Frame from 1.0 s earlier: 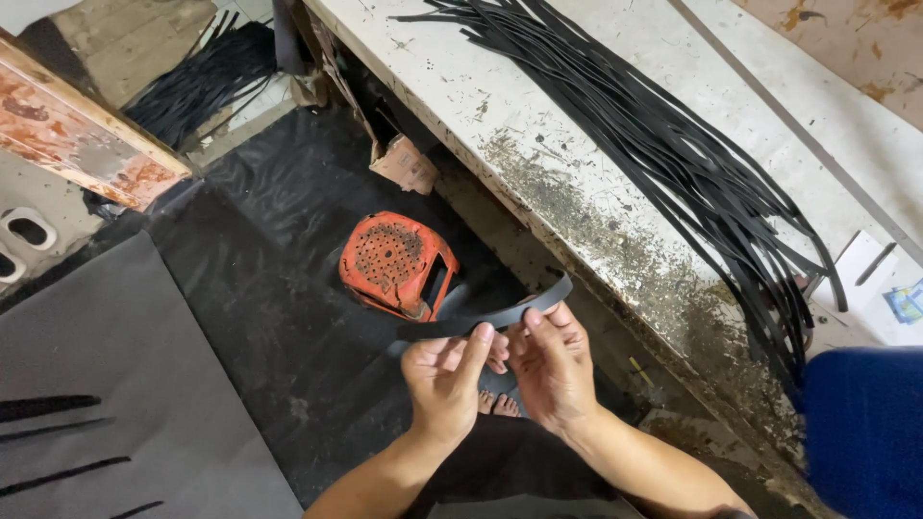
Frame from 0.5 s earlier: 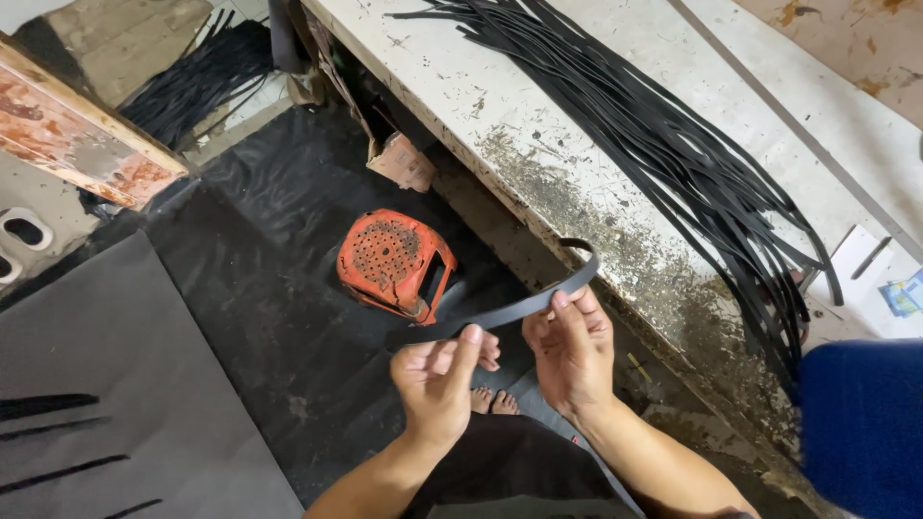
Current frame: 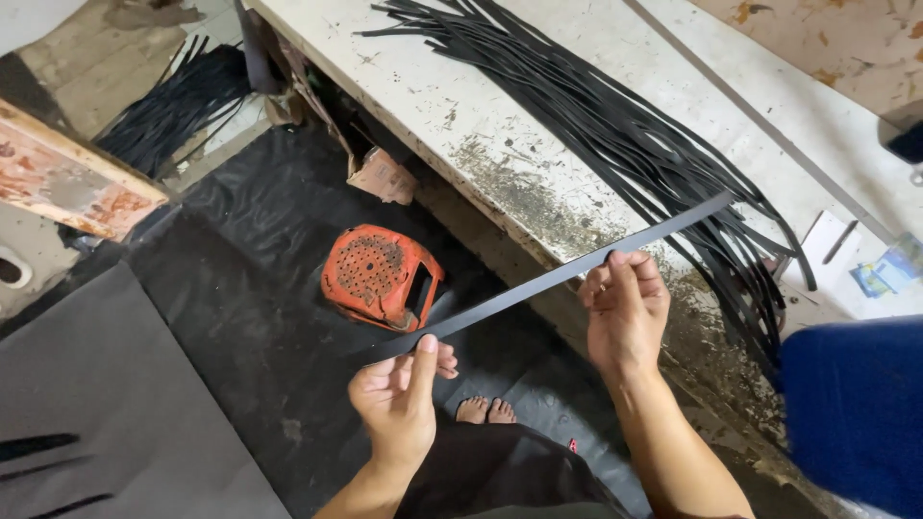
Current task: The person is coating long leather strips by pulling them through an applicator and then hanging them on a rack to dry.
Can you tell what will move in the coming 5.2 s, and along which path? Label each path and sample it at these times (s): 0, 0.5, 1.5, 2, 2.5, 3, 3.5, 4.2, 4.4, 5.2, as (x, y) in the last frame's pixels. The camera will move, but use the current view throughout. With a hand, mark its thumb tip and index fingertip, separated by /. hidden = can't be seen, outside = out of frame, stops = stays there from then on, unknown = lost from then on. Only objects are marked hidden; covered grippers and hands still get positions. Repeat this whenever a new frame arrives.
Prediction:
black leather strip: (541, 284) (568, 275) (443, 254) (391, 177) (345, 26) outside outside outside outside outside
left hand: (431, 341)/(446, 360) (431, 335)/(444, 345) (445, 261)/(447, 288) (388, 174)/(353, 228) (342, 10)/(321, 56) outside outside outside outside outside
right hand: (616, 256)/(616, 265) (675, 238)/(684, 243) (510, 239)/(526, 251) (464, 177)/(479, 194) (413, 46)/(427, 52) outside outside outside outside outside

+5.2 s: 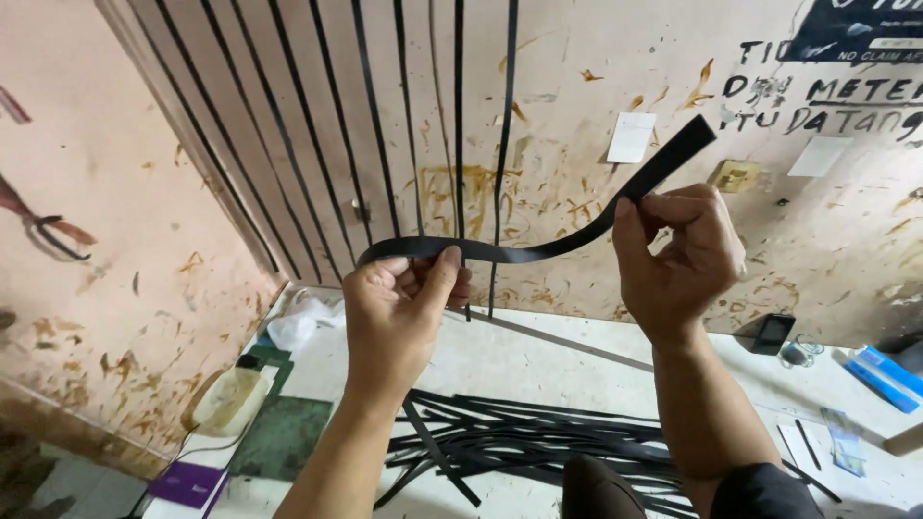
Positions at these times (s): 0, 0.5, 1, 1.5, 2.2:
black leather strip: (498, 254) (564, 185) (584, 148) (583, 106) (602, 59)
left hand: (462, 255)/(466, 268) (541, 189)/(542, 198) (551, 163)/(551, 165) (547, 144)/(549, 150) outside
right hand: (633, 198)/(646, 211) (660, 112)/(672, 120) (686, 36)/(694, 44) outside outside

